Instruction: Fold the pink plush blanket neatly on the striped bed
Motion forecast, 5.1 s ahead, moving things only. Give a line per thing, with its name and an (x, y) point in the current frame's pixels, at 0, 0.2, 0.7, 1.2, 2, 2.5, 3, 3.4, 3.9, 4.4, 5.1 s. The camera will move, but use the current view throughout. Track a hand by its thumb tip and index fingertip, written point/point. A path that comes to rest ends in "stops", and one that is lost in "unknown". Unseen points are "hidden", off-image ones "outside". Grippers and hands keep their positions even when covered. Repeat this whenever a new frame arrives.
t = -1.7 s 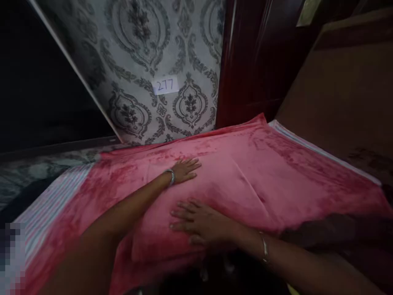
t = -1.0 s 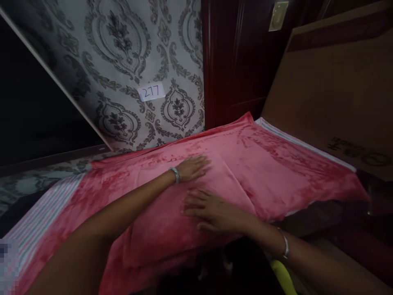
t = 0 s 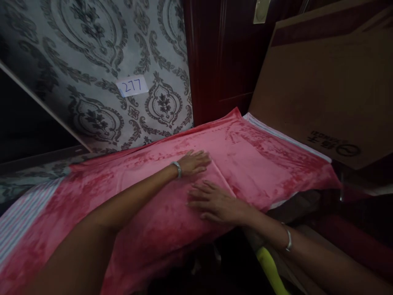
small folded pink plush blanket: (171, 209) (171, 209) (171, 209) (171, 209) (173, 213) (164, 219) (172, 227) (177, 224) (172, 233) (168, 231) (172, 231)
left hand: (205, 169)/(211, 159) (208, 174)/(213, 163) (205, 163)/(206, 153) (147, 167)/(144, 155) (125, 213)/(125, 206) (117, 205)/(117, 203) (112, 198)/(118, 193) (134, 197)/(129, 192) (128, 223)/(126, 221) (133, 234)/(129, 228) (138, 224)/(130, 211)
right hand: (197, 221)/(185, 207) (203, 220)/(190, 206) (203, 220)/(190, 206) (227, 176)/(223, 164) (212, 177)/(210, 174) (210, 175)/(208, 171) (223, 202)/(219, 199) (220, 208)/(220, 198) (236, 190)/(234, 190) (192, 172)/(192, 171) (189, 172)/(191, 165)

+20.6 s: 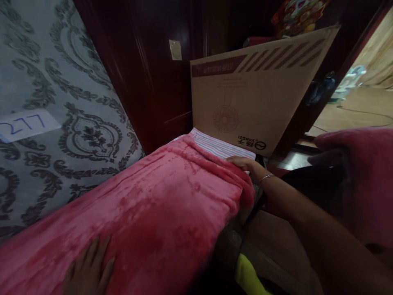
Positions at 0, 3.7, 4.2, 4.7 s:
large pink plush blanket: (138, 225) (146, 211) (139, 223) (151, 232)
left hand: (109, 261)/(107, 238) (106, 273)/(105, 244) (109, 262)/(107, 241) (111, 256)/(107, 236)
right hand: (224, 165)/(225, 166) (199, 143)/(199, 143) (225, 150)/(225, 151) (240, 152)/(243, 156)

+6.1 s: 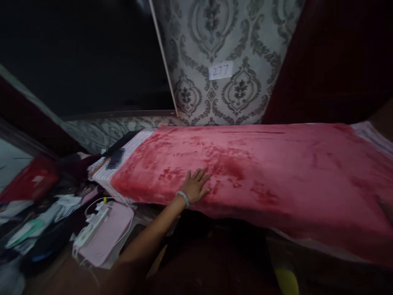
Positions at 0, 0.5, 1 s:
large pink plush blanket: (246, 168) (246, 168) (232, 173)
left hand: (211, 189)/(210, 175) (165, 198)/(168, 187) (158, 194)/(159, 197)

